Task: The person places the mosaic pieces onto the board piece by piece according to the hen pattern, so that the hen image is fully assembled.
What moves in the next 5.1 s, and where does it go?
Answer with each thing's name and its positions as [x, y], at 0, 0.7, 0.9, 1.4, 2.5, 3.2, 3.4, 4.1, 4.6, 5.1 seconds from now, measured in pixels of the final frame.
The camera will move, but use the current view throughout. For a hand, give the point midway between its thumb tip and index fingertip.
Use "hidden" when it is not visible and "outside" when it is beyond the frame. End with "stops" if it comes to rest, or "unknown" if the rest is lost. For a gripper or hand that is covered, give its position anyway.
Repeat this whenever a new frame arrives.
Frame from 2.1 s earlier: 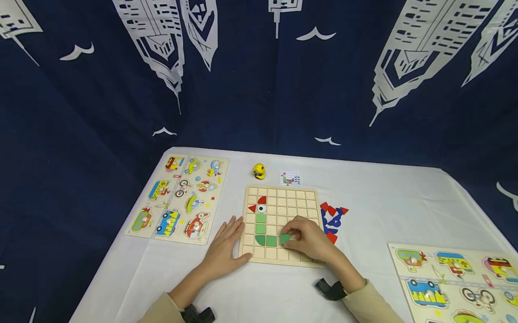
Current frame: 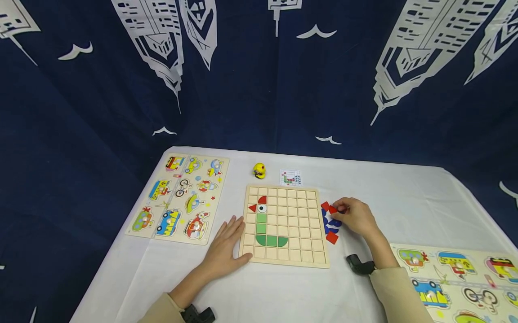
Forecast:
red quarter-circle piece: [333, 210] [337, 212] [338, 213] [340, 215] [279, 221] [272, 228] stops
right hand: [339, 211] [339, 212] [338, 212] [345, 217] [287, 224] [278, 232] [279, 231] [327, 231] [341, 240] [342, 238]

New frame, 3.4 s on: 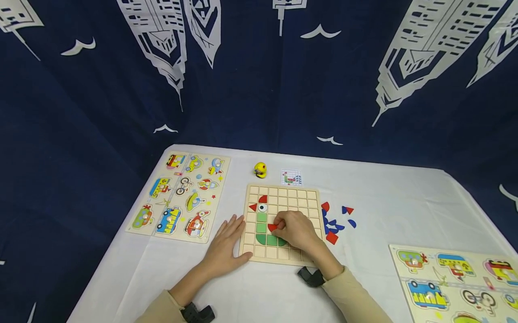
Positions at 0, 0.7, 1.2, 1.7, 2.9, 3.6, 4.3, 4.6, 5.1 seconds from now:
red square piece: [332, 238] [332, 238] [332, 238] [335, 236] [283, 229] stops
red quarter-circle piece: [325, 206] [325, 206] [325, 206] [325, 206] [325, 206] [325, 206] [329, 206] [330, 206] [312, 214]
right hand: [279, 231] [328, 232] [341, 240] [343, 239] [292, 232] [334, 205] [333, 209] [335, 210] [316, 217]

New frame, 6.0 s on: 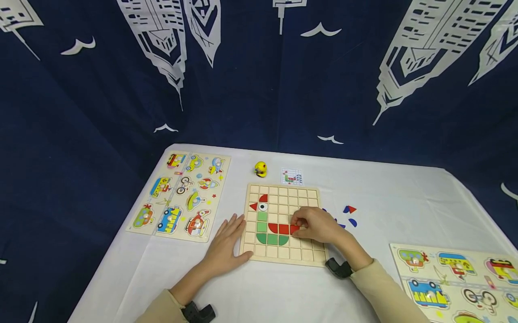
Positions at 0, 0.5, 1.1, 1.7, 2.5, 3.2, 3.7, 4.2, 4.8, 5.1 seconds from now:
red triangle piece: [353, 209] [353, 209] [353, 209] [350, 209] [275, 250] stops
right hand: [299, 231] [343, 209] [358, 212] [355, 213] [284, 251] [280, 252] [286, 247] [340, 211] [351, 210] [351, 210]

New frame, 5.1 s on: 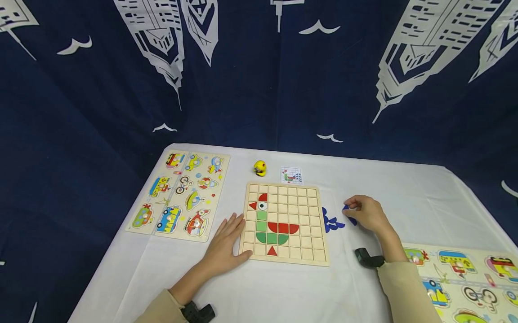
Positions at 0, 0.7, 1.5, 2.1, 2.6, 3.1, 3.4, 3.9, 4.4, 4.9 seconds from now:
blue semicircle piece: [346, 208] [298, 213] [293, 218] stops
blue semicircle piece: [341, 225] [341, 225] [341, 225] [341, 225] [341, 224] [341, 220] [330, 213] [306, 209] stops
right hand: [351, 208] [305, 215] [306, 215] [356, 215] [346, 227] [346, 222] [335, 214] [311, 210] [313, 207] [339, 213]

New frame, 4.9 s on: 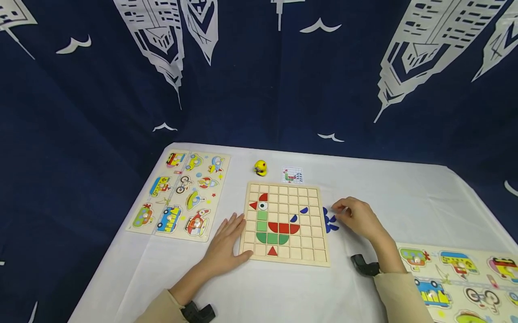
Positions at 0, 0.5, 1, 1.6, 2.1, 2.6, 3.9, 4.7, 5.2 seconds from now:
blue semicircle piece: [333, 219] [334, 218] [333, 214] [314, 209] stops
blue semicircle piece: [334, 227] [334, 227] [334, 227] [334, 227] [334, 227] [334, 227] [307, 219] stops
right hand: [340, 213] [340, 220] [338, 216] [320, 211] [330, 212] [340, 229] [313, 219] [337, 216] [337, 226]

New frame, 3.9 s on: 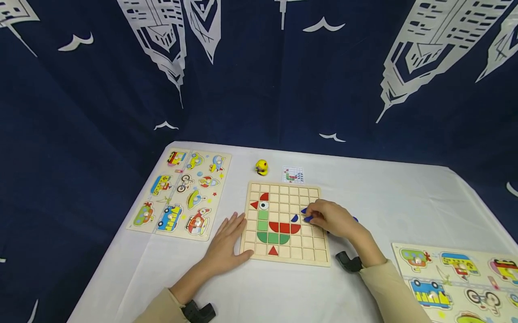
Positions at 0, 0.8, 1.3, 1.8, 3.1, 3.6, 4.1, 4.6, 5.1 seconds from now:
blue semicircle piece: [329, 229] [329, 229] [329, 229] [330, 229] [335, 230] [329, 224] [316, 218] stops
right hand: [314, 220] [338, 217] [338, 227] [336, 232] [339, 232] [334, 226] [322, 222] [336, 218] [333, 218]

